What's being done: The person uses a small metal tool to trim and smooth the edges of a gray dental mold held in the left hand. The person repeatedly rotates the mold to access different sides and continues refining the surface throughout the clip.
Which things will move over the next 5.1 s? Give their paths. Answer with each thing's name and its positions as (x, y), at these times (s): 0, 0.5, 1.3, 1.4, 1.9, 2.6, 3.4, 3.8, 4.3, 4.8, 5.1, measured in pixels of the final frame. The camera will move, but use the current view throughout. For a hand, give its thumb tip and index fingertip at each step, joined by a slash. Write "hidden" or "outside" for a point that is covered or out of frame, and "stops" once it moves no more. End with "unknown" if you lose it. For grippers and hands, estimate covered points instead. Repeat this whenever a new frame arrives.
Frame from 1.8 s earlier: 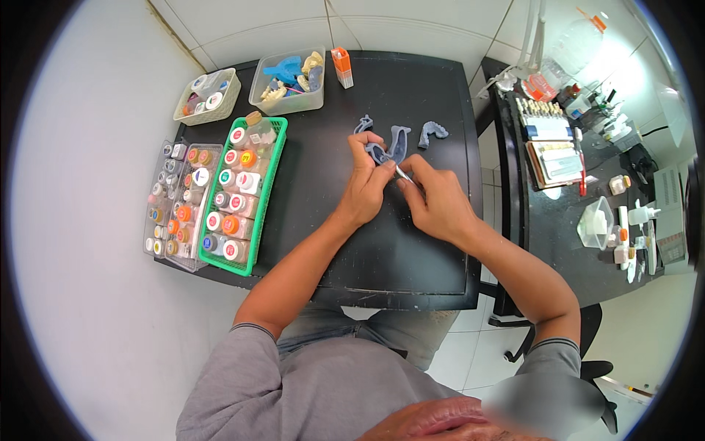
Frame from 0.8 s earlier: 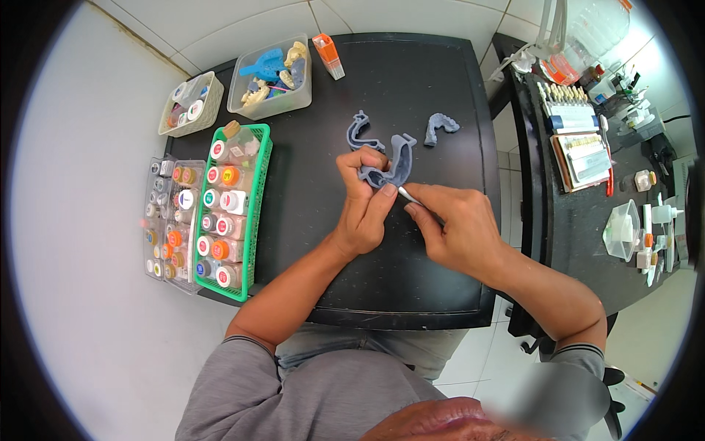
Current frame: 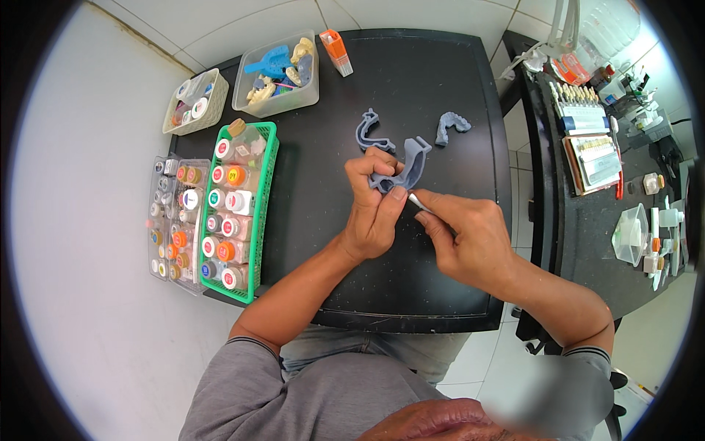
gray dental arch mold: (404, 172) (405, 170) (392, 163) (393, 165) (409, 168) (399, 159) stops
small metal carving knife: (418, 202) (420, 197) (420, 190) (418, 193) (470, 169) (462, 145) (432, 179) stops
left hand: (398, 192)/(386, 167) (403, 193)/(382, 163) (403, 188)/(374, 148) (399, 189)/(375, 151) (417, 197)/(394, 165) (414, 188)/(414, 160) (418, 188)/(420, 154) (419, 191)/(422, 165) (418, 189)/(420, 160) stops
right hand: (426, 218)/(418, 195) (426, 214)/(419, 195) (427, 204)/(422, 198) (426, 204)/(421, 198) (443, 175)/(444, 167) (452, 161)/(451, 142) (452, 189)/(437, 172) (448, 193)/(438, 178) stops

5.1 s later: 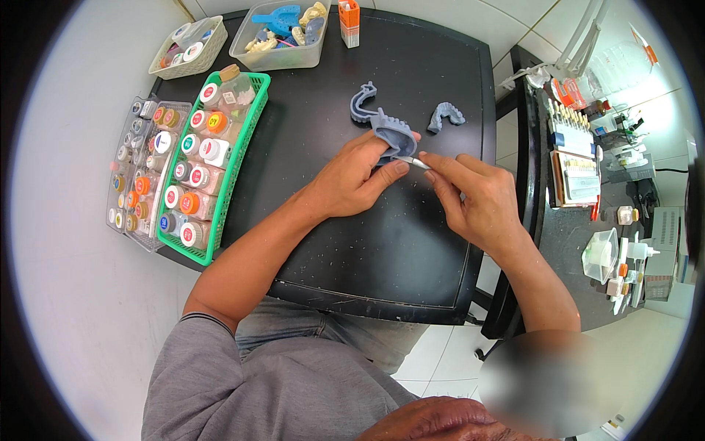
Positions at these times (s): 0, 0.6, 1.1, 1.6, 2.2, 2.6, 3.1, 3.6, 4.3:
gray dental arch mold: (394, 136) (392, 131) (396, 138) (364, 154) (355, 156) (358, 154) (354, 154) (355, 154) (359, 158)
small metal carving knife: (419, 163) (418, 160) (420, 164) (401, 165) (398, 170) (398, 171) (401, 164) (398, 170) (400, 174)
left hand: (406, 166)/(413, 141) (406, 160)/(410, 128) (401, 157)/(406, 125) (401, 168)/(380, 129) (397, 178)/(381, 132) (401, 176)/(386, 131) (395, 169)/(380, 130) (397, 176)/(381, 126) (395, 179)/(384, 129)
right hand: (433, 178)/(427, 158) (435, 177)/(426, 156) (437, 182)/(427, 158) (428, 196)/(416, 165) (431, 203)/(413, 161) (430, 210)/(412, 165) (430, 210)/(413, 161) (431, 210)/(416, 166) (432, 208)/(416, 166)

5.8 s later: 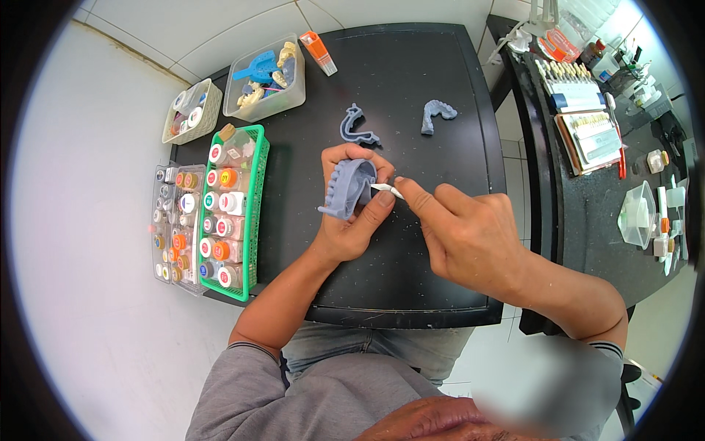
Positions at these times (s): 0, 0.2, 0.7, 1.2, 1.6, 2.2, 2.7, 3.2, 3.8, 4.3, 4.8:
gray dental arch mold: (349, 187) (349, 185) (344, 185) (366, 155) (364, 155) (394, 165) (394, 162) (398, 162) (413, 173) (404, 171) (382, 175)
small metal carving knife: (392, 191) (393, 190) (392, 188) (412, 164) (426, 146) (452, 148) (448, 148) (450, 148) (464, 144) (457, 143) (489, 105)
left hand: (390, 196)/(365, 153) (390, 194)/(366, 152) (387, 194)/(360, 148) (366, 177)/(384, 132) (358, 172)/(382, 130) (419, 204)/(389, 133) (415, 203)/(372, 129) (416, 203)/(376, 130) (402, 181)/(383, 165) (391, 167)/(386, 156) (373, 149)/(392, 156)
right hand: (433, 220)/(405, 183) (432, 220)/(406, 181) (433, 214)/(406, 178) (429, 177)/(430, 174) (433, 165)/(438, 162) (419, 165)/(417, 172) (419, 164)/(416, 175) (418, 165)/(418, 173) (451, 122)/(429, 154) (429, 151)/(425, 159) (471, 114)/(463, 120)

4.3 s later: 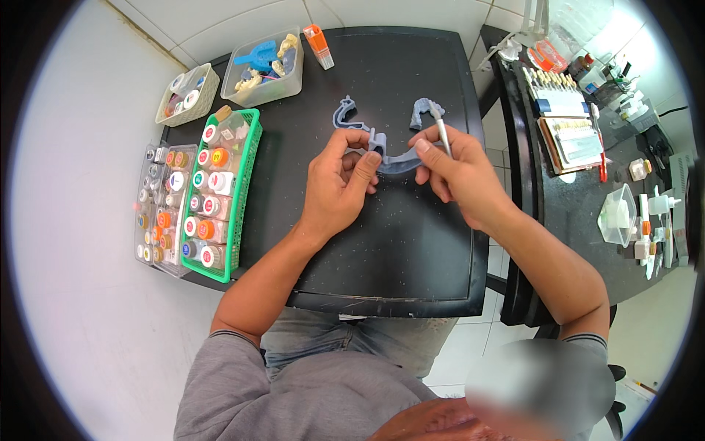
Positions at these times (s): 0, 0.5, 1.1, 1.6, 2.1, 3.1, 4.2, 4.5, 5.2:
gray dental arch mold: (392, 160) (371, 164) (428, 254) (396, 162) (395, 154) (402, 159) (400, 160) (400, 156) (396, 155)
gray dental arch mold: (346, 115) (346, 115) (345, 114) (422, 128) (411, 147) (419, 147) (414, 154) stops
small metal carving knife: (444, 137) (477, 105) (374, 104) (484, 142) (471, 161) (477, 156) (474, 158) (476, 160) (470, 179)
left hand: (381, 155)/(376, 146) (365, 138)/(381, 147) (443, 251)/(450, 240) (397, 164)/(404, 134) (375, 141)/(390, 120) (411, 196)/(399, 125) (414, 198)/(393, 125) (406, 192)/(391, 128) (404, 187)/(396, 150)
right hand: (418, 142)/(413, 151) (459, 112)/(451, 118) (365, 126)/(371, 111) (442, 151)/(442, 134) (429, 171)/(427, 151) (431, 158)/(430, 145) (425, 167)/(424, 152) (426, 172)/(424, 154) (428, 182)/(419, 165)

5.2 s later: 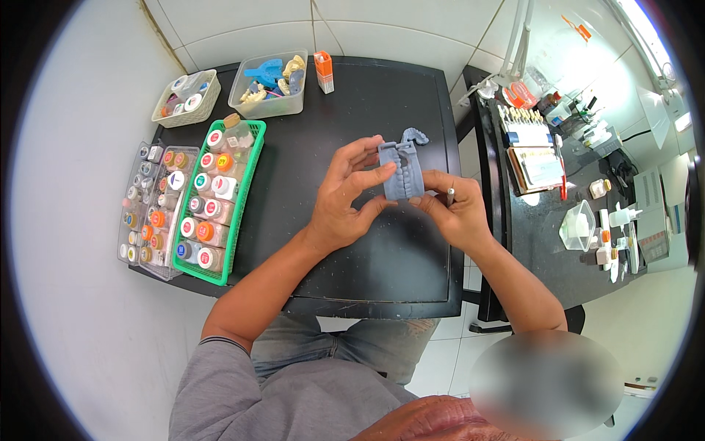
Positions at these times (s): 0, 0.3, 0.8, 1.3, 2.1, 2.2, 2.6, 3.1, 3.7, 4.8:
gray dental arch mold: (411, 172) (412, 174) (412, 173) (408, 173) (413, 177) (411, 181) (404, 194) (400, 185) (399, 184) (403, 179)
small metal carving knife: (451, 196) (450, 197) (449, 196) (450, 185) (443, 191) (443, 184) (440, 189) (447, 181) (445, 180) (451, 178)
left hand: (395, 202)/(394, 169) (391, 202)/(401, 177) (393, 202)/(398, 171) (396, 207)/(388, 150) (395, 204)/(391, 145) (395, 205)/(398, 151) (398, 212)/(396, 171) (391, 199)/(396, 149) (391, 197)/(387, 143) (388, 192)/(386, 165)
right hand: (414, 198)/(408, 184) (414, 197)/(408, 183) (414, 198)/(408, 181) (418, 184)/(408, 168) (416, 177)/(413, 166) (404, 196)/(411, 161) (396, 210)/(411, 159) (407, 200)/(412, 154) (406, 198)/(412, 152) (409, 191)/(423, 153)

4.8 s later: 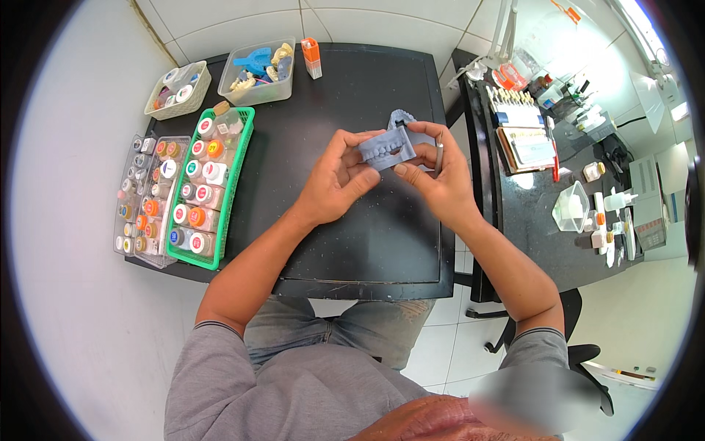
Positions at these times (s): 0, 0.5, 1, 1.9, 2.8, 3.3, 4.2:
gray dental arch mold: (382, 143) (377, 152) (376, 164) (355, 156) (369, 159) (369, 155) (366, 146)
gray dental arch mold: (390, 158) (390, 161) (389, 171) (402, 169) (413, 149) stops
small metal carving knife: (438, 157) (432, 157) (425, 163) (410, 168) (399, 162) (387, 178) (388, 172)
left hand: (375, 171)/(372, 145) (369, 162)/(375, 143) (368, 166)/(371, 159) (342, 140)/(368, 156) (377, 179)/(371, 171) (369, 185)/(370, 162) (375, 168)/(377, 158)
right hand: (397, 170)/(410, 133) (396, 172)/(408, 155) (388, 181)/(403, 162) (414, 176)/(399, 162) (407, 175)/(395, 149) (397, 189)/(383, 168) (398, 183)/(388, 167)

